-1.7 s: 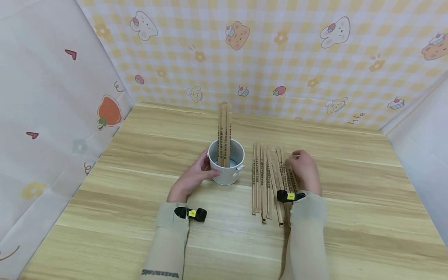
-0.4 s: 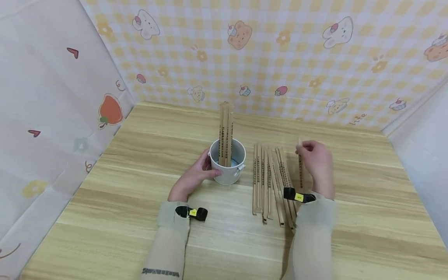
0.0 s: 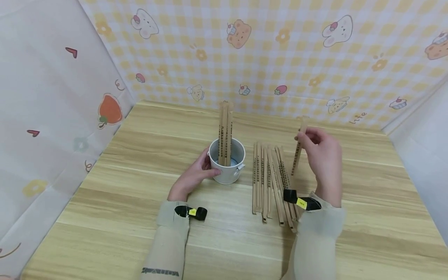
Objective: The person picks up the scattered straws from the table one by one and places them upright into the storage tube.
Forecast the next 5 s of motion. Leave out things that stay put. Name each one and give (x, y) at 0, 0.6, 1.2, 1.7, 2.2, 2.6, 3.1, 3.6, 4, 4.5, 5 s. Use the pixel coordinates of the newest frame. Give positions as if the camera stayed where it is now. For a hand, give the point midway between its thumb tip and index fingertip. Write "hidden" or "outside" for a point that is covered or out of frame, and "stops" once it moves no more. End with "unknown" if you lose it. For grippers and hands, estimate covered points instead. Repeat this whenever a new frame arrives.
brown paper-wrapped straw: (297, 156) (295, 138) (289, 126) (262, 133) (251, 135) (245, 138) (241, 136) (234, 134) stops
right hand: (298, 132) (315, 120) (309, 112) (270, 116) (253, 121) (245, 125) (237, 131) (236, 133) (243, 132) (262, 130) (283, 135)

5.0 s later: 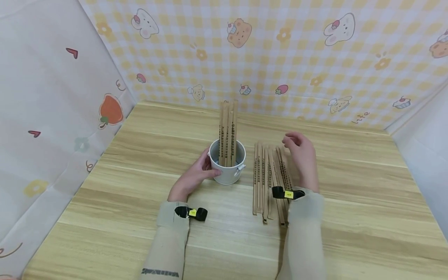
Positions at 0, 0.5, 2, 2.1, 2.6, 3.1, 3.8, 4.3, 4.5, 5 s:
brown paper-wrapped straw: hidden (288, 184) (287, 183) (287, 183) (289, 183) (292, 177) (297, 150) (302, 133) (302, 131) (279, 128)
right hand: (284, 136) (287, 146) (281, 157) (281, 157) (283, 158) (288, 152) (310, 127) (325, 119) (326, 120) (299, 116)

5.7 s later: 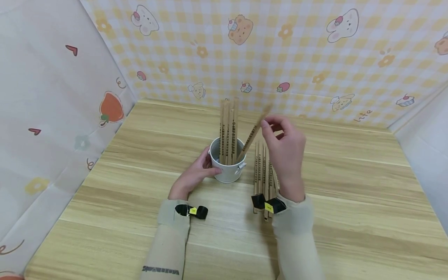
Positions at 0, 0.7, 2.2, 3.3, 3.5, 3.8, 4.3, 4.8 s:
brown paper-wrapped straw: (253, 134) (246, 135) (241, 134) stops
brown paper-wrapped straw: (286, 183) (286, 183) (286, 183) (286, 183) (286, 183) (285, 182) (285, 182) (290, 171)
right hand: (262, 120) (250, 125) (256, 128) (284, 147) (282, 151) (280, 157) (281, 158) (285, 146)

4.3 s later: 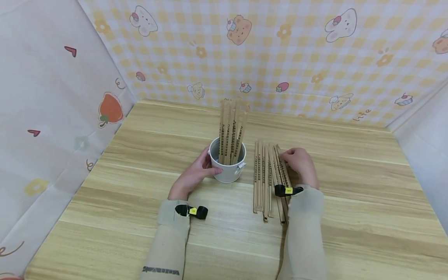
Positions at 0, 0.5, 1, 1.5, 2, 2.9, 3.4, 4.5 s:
brown paper-wrapped straw: (284, 181) (289, 171) (295, 148) (298, 136) (300, 130) (260, 131) (246, 138) (241, 137)
right hand: (280, 157) (285, 146) (300, 128) (313, 117) (324, 115) (271, 117) (250, 125) (242, 131)

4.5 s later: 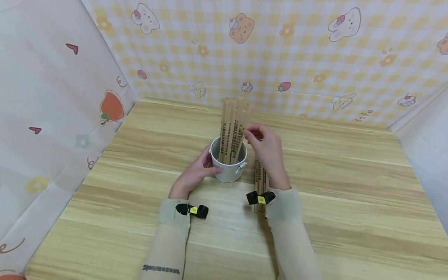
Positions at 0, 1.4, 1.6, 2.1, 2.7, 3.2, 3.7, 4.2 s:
right hand: (244, 131) (276, 133) (275, 138) (280, 148) (276, 155) stops

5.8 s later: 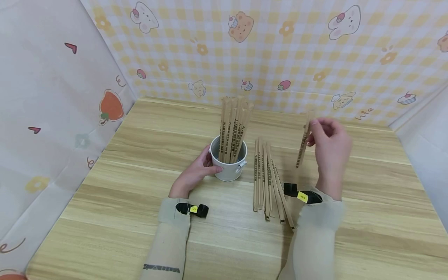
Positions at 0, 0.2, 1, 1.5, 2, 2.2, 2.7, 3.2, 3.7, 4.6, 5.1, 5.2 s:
brown paper-wrapped straw: (304, 144) (307, 139) (318, 125) (286, 125) (254, 134) (247, 135) stops
right hand: (311, 120) (325, 116) (352, 118) (309, 111) (264, 117) (256, 120) (253, 123) (252, 123) (252, 123) (278, 125) (279, 136) (277, 140)

